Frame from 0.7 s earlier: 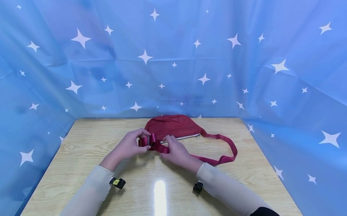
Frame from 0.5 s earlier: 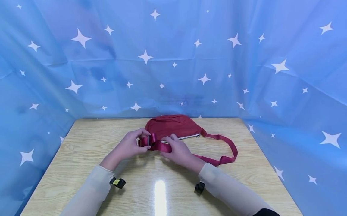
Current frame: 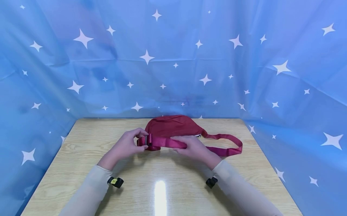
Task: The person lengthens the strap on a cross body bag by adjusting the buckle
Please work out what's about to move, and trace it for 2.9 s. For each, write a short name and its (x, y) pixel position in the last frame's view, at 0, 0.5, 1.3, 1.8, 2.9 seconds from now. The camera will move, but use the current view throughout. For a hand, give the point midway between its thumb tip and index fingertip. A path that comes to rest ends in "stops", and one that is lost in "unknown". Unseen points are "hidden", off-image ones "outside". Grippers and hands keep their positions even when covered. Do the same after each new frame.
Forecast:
burgundy crossbody bag with adjustable strap: (173, 131) (173, 131) (173, 130) (172, 130) (163, 132)
left hand: (152, 142) (149, 142) (155, 144) (148, 144) (128, 140)
right hand: (177, 145) (186, 145) (155, 144) (156, 143) (155, 150)

